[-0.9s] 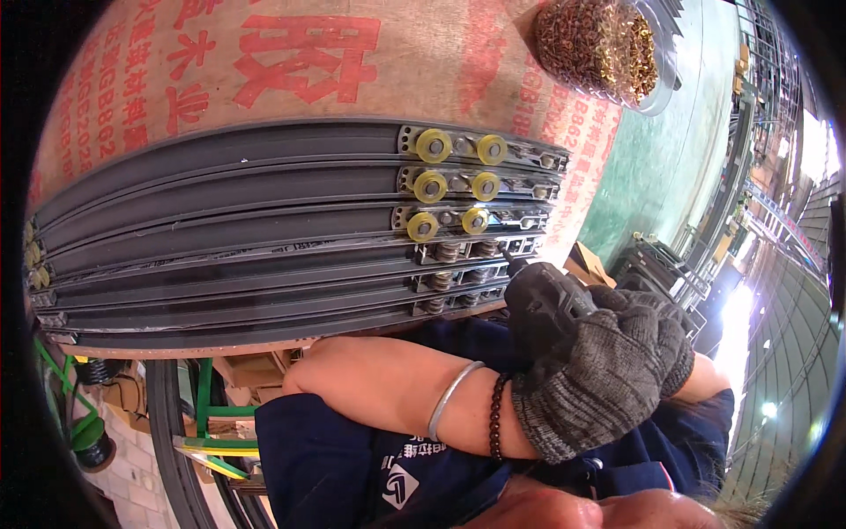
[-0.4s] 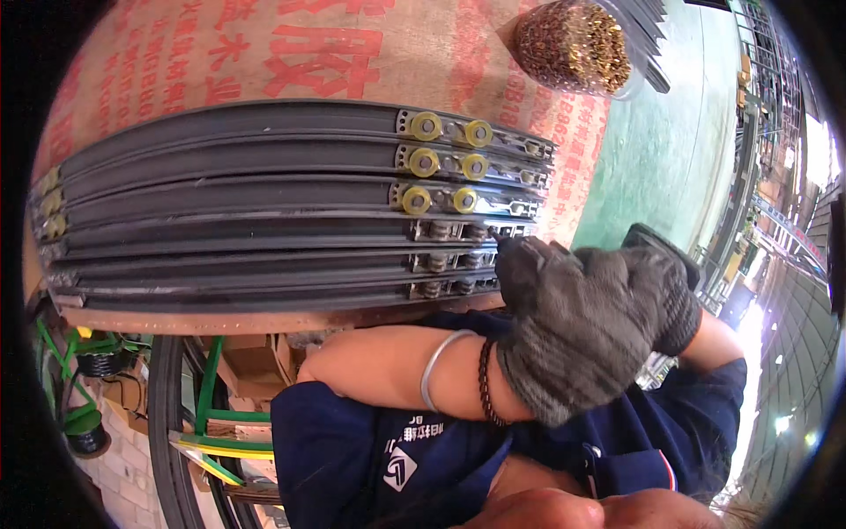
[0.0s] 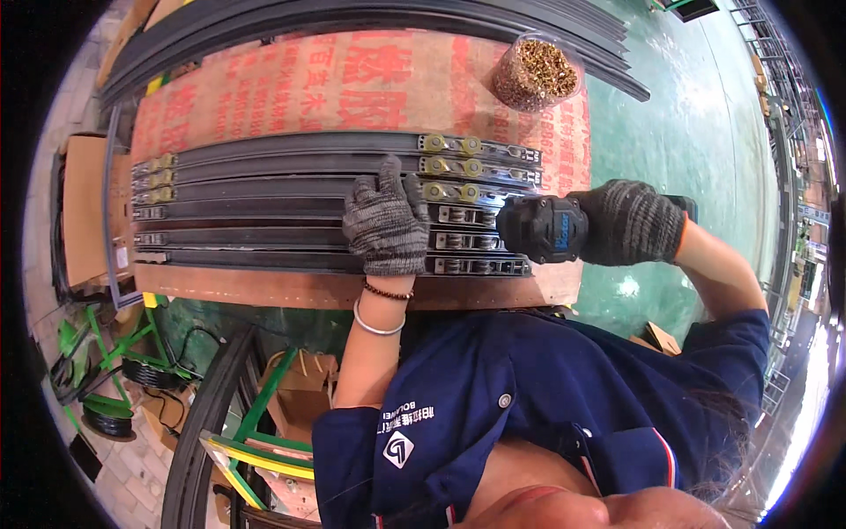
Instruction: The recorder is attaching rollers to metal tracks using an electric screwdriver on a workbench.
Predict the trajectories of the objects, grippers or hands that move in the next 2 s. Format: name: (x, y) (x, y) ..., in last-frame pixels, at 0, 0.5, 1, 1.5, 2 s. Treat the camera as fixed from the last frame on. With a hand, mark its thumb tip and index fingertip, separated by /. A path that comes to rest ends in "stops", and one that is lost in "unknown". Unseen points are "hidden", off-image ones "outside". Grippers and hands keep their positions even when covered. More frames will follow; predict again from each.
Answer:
black cordless electric screwdriver: (553, 227) (605, 261) (598, 318) hidden hidden
left hand: (410, 175)/(397, 162) (378, 192)/(370, 171) (462, 225)/(479, 208) (486, 226)/(502, 223) (555, 234)/(571, 226)
right hand: (583, 246)/(577, 225) (600, 289)/(599, 248) (563, 308)/(558, 279) unknown

